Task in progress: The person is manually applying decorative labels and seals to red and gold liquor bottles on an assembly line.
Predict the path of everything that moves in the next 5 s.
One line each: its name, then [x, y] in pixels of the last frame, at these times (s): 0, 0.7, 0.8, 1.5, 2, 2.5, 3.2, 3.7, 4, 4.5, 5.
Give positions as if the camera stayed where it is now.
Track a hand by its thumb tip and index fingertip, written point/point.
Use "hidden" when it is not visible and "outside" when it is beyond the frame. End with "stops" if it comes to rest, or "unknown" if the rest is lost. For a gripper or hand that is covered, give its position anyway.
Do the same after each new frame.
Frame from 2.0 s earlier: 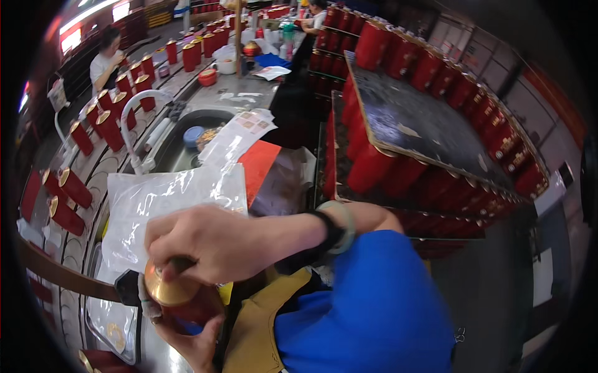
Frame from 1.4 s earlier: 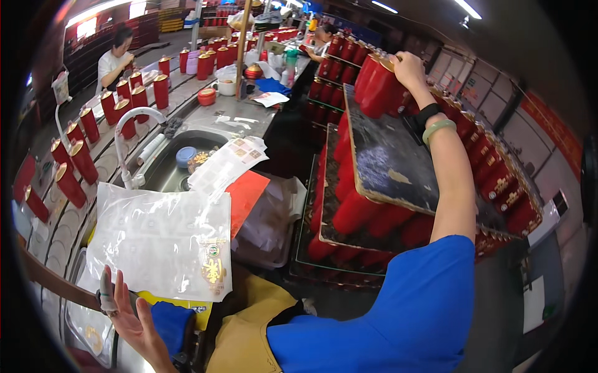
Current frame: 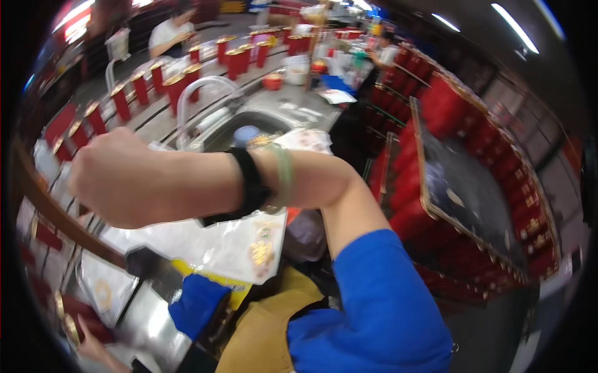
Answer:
red bottle with gold shoulder: [79, 322] [136, 337] [145, 330] [149, 322] [141, 316] [125, 321] [147, 319] [144, 320] [131, 333] stops
gold C-shaped decal: [102, 294] [102, 294] [102, 294] [114, 246] [115, 233] [143, 259] [122, 297] [119, 310] [110, 340] [136, 340] [130, 332]
dark green scraper card: hidden hidden hidden hidden [139, 201] [183, 228] [160, 267] [155, 277] [143, 302] [157, 309] [153, 305]
left hand: [77, 318]/[66, 324] [155, 326]/[124, 332] [166, 319]/[129, 327] [171, 310]/[131, 318] [164, 317]/[124, 303] [99, 334]/[104, 298] [172, 327]/[131, 301] [170, 324]/[122, 309] [153, 346]/[125, 337] [149, 345]/[122, 343] [143, 335]/[112, 341]
right hand: [110, 201]/[106, 193] [118, 251]/[114, 251] [117, 265]/[109, 271] [122, 238]/[120, 226] [123, 214]/[127, 216] [155, 228]/[155, 233] [142, 283]/[131, 271] [138, 292]/[128, 279] [136, 322]/[116, 302] [152, 332]/[137, 320] [148, 314]/[123, 303]

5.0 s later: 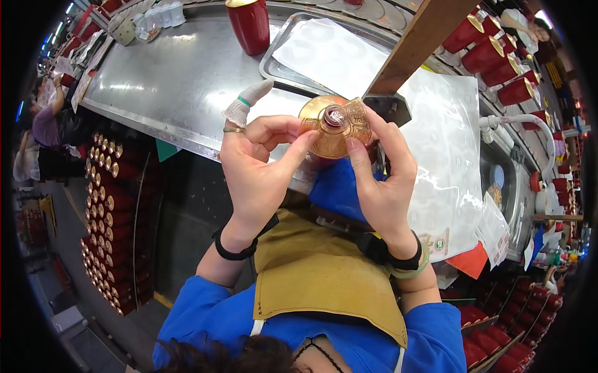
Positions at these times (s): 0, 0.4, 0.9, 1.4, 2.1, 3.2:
dark green scraper card: [377, 156] [385, 146] [387, 142] [381, 165] [384, 147] [385, 146]
right hand: [352, 143]/[358, 106] [345, 136]/[351, 120] [363, 121]/[358, 114] [375, 119]/[354, 108] [353, 131]/[359, 108] [351, 131]/[359, 111]

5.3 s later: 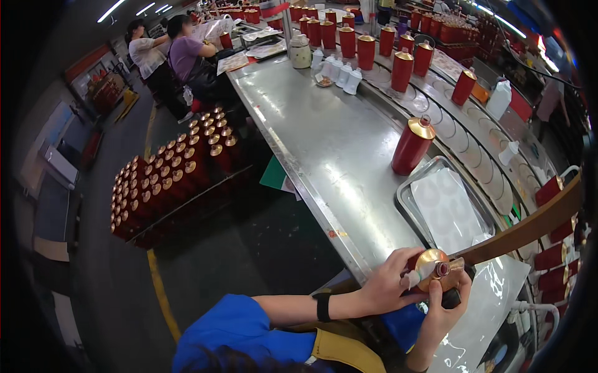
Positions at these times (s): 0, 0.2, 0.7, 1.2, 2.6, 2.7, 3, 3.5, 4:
gold C-shaped decal: [443, 277] [443, 278] [432, 268] [431, 264] [432, 269] [431, 268] [422, 271] stops
dark green scraper card: [450, 297] [449, 302] [445, 295] [447, 290] [457, 291] [456, 291] [457, 298] [436, 293] [439, 294]
left hand: [426, 296]/[429, 254] [427, 293]/[429, 256] [424, 283]/[431, 260] [420, 271]/[421, 241] [430, 282]/[433, 243] [428, 282]/[432, 243] [416, 291]/[430, 247] [413, 288]/[425, 253] [414, 291]/[424, 257]
right hand: [436, 282]/[454, 267] [435, 285]/[456, 272] [441, 272]/[451, 264] [439, 271]/[448, 261] [445, 271]/[454, 262] [445, 272]/[454, 262] [435, 279]/[456, 264] [413, 277]/[445, 261] [422, 277]/[443, 259]

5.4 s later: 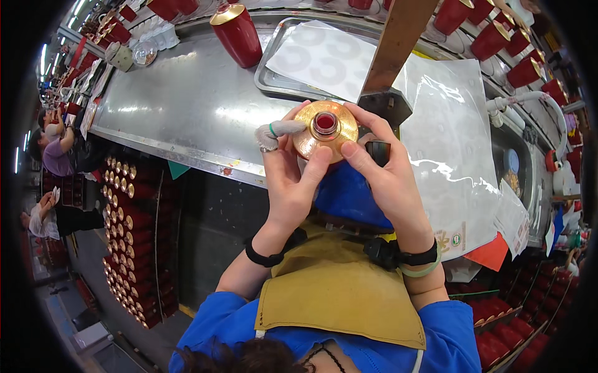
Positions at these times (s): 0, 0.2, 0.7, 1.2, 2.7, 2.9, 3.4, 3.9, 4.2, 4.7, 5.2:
red bottle with gold shoulder: [324, 133] [324, 133] [329, 136] [333, 136] [346, 135] [361, 121] [340, 143] [323, 148] [310, 139] stops
gold C-shaped decal: [324, 139] [324, 138] [330, 139] [338, 139] hidden [365, 115] [344, 145] [323, 149] [307, 142] stops
dark green scraper card: [377, 152] [383, 151] [323, 206] [378, 137] hidden hidden hidden hidden hidden hidden hidden
left hand: [329, 150]/[298, 109] [341, 141]/[303, 106] [341, 167]/[319, 109] [323, 130]/[332, 101] [372, 154]/[329, 109] [362, 131]/[337, 101] [363, 161]/[333, 111] [348, 176]/[317, 117] [336, 160]/[298, 115] [334, 157]/[298, 120] [331, 153]/[299, 122]
right hand: [343, 147]/[347, 110] [378, 140]/[382, 101] [359, 202]/[347, 191] [344, 146]/[350, 103] [373, 133]/[366, 92] [389, 136]/[360, 114] [362, 191]/[344, 194] [350, 192]/[326, 192] [336, 191]/[331, 189] [329, 193]/[329, 191] [334, 193]/[329, 187]

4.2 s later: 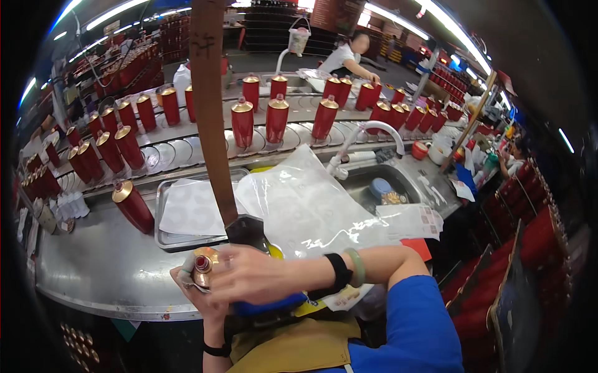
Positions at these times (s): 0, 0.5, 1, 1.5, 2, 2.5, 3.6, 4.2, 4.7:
gold C-shaped decal: [204, 273] [202, 276] [203, 276] [213, 274] hidden hidden [198, 273] [207, 268] [214, 264]
right hand: [229, 292]/[224, 291] [225, 295]/[222, 293] [228, 293]/[222, 291] [235, 290]/[220, 297] [219, 278]/[211, 279] [223, 279]/[218, 279] [226, 279]/[219, 280] [228, 277]/[219, 274] [238, 273]/[227, 277]

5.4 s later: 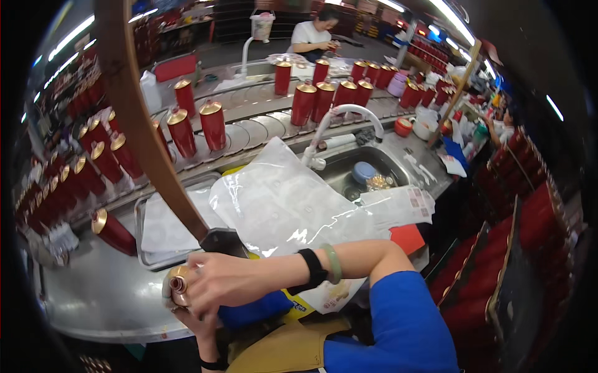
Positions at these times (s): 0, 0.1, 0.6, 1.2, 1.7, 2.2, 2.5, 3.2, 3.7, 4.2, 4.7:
red bottle with gold shoulder: [182, 289] [186, 289] [168, 294] [167, 296] [181, 288] [187, 289] [195, 285] [199, 285] [196, 286] [196, 280] [215, 294]
gold C-shaped decal: [178, 292] hidden hidden hidden [179, 292] [186, 293] [197, 290] [201, 290] [198, 289] [197, 281] [191, 263]
dark green scraper card: hidden hidden hidden hidden hidden hidden [205, 313] [159, 269] [181, 259] [188, 250] [261, 267]
left hand: [213, 293]/[170, 282] [209, 291]/[168, 280] [197, 295]/[159, 281] [198, 292]/[164, 278] [209, 295]/[169, 281] [216, 299]/[175, 275] [221, 285]/[175, 276] [222, 291]/[182, 270] [218, 295]/[173, 272] [220, 290]/[176, 270] [204, 287]/[196, 266]
right hand: [211, 306]/[205, 307] [204, 305]/[199, 304] [199, 308]/[195, 308] [203, 311]/[201, 307] [205, 311]/[197, 309] [205, 307]/[199, 307] [217, 307]/[200, 309] [159, 264]/[146, 261] [176, 249]/[171, 237] [183, 246]/[181, 235] [241, 278]/[236, 254]

